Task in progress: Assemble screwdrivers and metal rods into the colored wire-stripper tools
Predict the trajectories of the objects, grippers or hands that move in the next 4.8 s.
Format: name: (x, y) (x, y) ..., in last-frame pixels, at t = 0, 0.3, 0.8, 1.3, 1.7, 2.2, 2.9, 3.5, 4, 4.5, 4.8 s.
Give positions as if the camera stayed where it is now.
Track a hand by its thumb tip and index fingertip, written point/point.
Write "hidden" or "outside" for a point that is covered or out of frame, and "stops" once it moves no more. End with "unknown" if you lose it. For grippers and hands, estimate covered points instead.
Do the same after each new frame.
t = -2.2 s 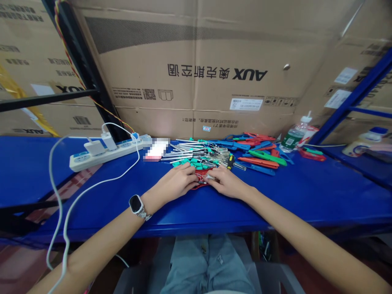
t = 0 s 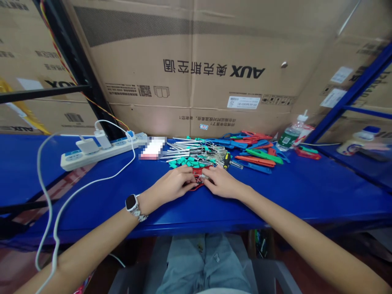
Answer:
small metal spring part: (202, 176) (202, 177) (203, 176) (206, 175) (201, 175) (202, 172) (200, 176) (200, 176) (199, 177) (193, 176) (192, 176)
left hand: (197, 183)/(194, 187) (202, 188)/(197, 186) (201, 185)/(199, 185) (200, 183)/(197, 184) (198, 183)/(196, 183) (198, 183)/(196, 183) (198, 183)/(196, 183) (193, 177)/(198, 173) (192, 174)/(198, 175) (187, 179)/(192, 178) (187, 179)/(189, 178)
right hand: (201, 178)/(205, 183) (202, 179)/(204, 182) (203, 177)/(206, 182) (204, 177)/(205, 176) (204, 177)/(201, 175) (205, 174)/(202, 173) (205, 178)/(199, 175) (205, 178)/(198, 173) (203, 176)/(198, 172) (197, 175)/(197, 179) (197, 175)/(198, 179)

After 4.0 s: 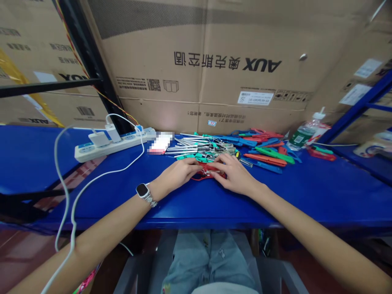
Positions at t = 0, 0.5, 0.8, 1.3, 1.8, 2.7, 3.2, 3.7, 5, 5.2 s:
small metal spring part: (207, 173) (200, 172) (199, 172) (199, 172) (199, 172) (199, 173) (197, 171) (197, 171) hidden hidden
left hand: (200, 170)/(206, 171) (195, 175)/(199, 174) (194, 175)/(196, 174) (194, 173)/(194, 175) (193, 171)/(193, 173) (193, 171)/(194, 176) (191, 171)/(193, 177) (191, 172)/(192, 177) (194, 171)/(195, 176) (194, 171)/(195, 176)
right hand: (210, 172)/(206, 168) (204, 171)/(205, 175) stops

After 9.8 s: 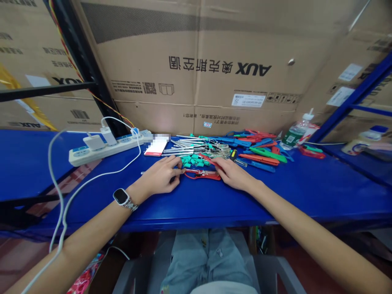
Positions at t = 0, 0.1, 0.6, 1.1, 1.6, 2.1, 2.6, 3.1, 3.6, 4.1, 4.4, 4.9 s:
red plastic cover shell: (207, 160) (208, 160) (200, 160) (206, 161) (205, 163) (208, 162) (208, 163) (208, 163) (207, 163) (206, 166) (206, 166) (198, 171)
left hand: (178, 176)/(185, 176) (178, 176)/(185, 175) (178, 172)/(185, 165) (200, 179)/(200, 173) (200, 178)/(199, 176) (199, 178)/(199, 171) (199, 179)/(199, 173) (199, 179)/(200, 172) (200, 179)/(200, 175) (198, 180)/(198, 170) (197, 183)/(196, 172) (188, 184)/(184, 166)
right hand: (215, 168)/(207, 164) (215, 168)/(209, 164) (201, 165)/(199, 156) (204, 165)/(202, 160) (202, 169)/(201, 162) (204, 168)/(203, 160) (205, 168)/(204, 161) (204, 169)/(204, 161) (204, 169)/(204, 161) (203, 172)/(202, 165) (204, 172)/(203, 165) (197, 180)/(197, 172)

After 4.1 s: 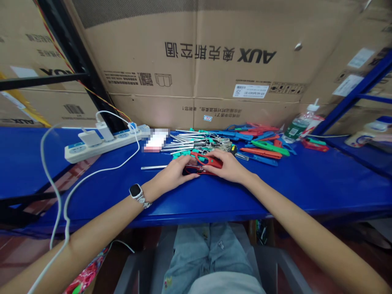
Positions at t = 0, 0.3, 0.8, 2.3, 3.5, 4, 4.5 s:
red tool body with metal rod: (198, 170) (198, 170) (193, 170) (195, 172) (199, 156) (184, 153) (180, 146)
red plastic cover shell: (207, 160) (207, 160) (198, 166) (199, 168) (200, 158) (186, 157) hidden
left hand: (199, 175)/(199, 165) (198, 178)/(197, 167) (189, 179)/(185, 161) (191, 176)/(194, 168) (199, 133)/(201, 147) (188, 114)/(183, 128) (187, 147)/(184, 152)
right hand: (204, 167)/(203, 159) (205, 167)/(204, 159) (197, 175)/(198, 166) (195, 176)/(200, 172) (190, 161)/(195, 160) (193, 153)/(200, 172) (196, 153)/(197, 153)

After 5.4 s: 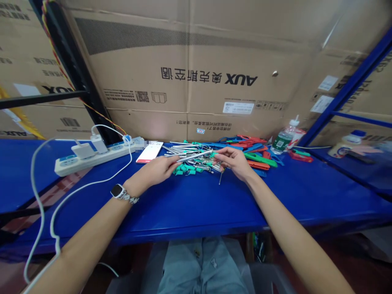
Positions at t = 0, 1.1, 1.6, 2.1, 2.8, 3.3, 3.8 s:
red tool body with metal rod: (176, 164) (163, 169) (162, 170) (163, 170) (166, 170) (174, 171) (186, 162)
small green plastic collar: (215, 153) (213, 154) (214, 153) (213, 157) (205, 157) (188, 162) (202, 155)
left hand: (181, 164)/(175, 170) (186, 164)/(182, 167) (184, 164)/(180, 167) (184, 166)/(180, 168) (188, 165)/(184, 166) (188, 167)/(191, 152) (180, 167)/(177, 168)
right hand: (215, 156)/(217, 155) (209, 148)/(210, 155) (215, 148)/(216, 160) (213, 153)/(218, 164) (206, 154)/(208, 160) (183, 161)/(192, 163) (203, 150)/(204, 155)

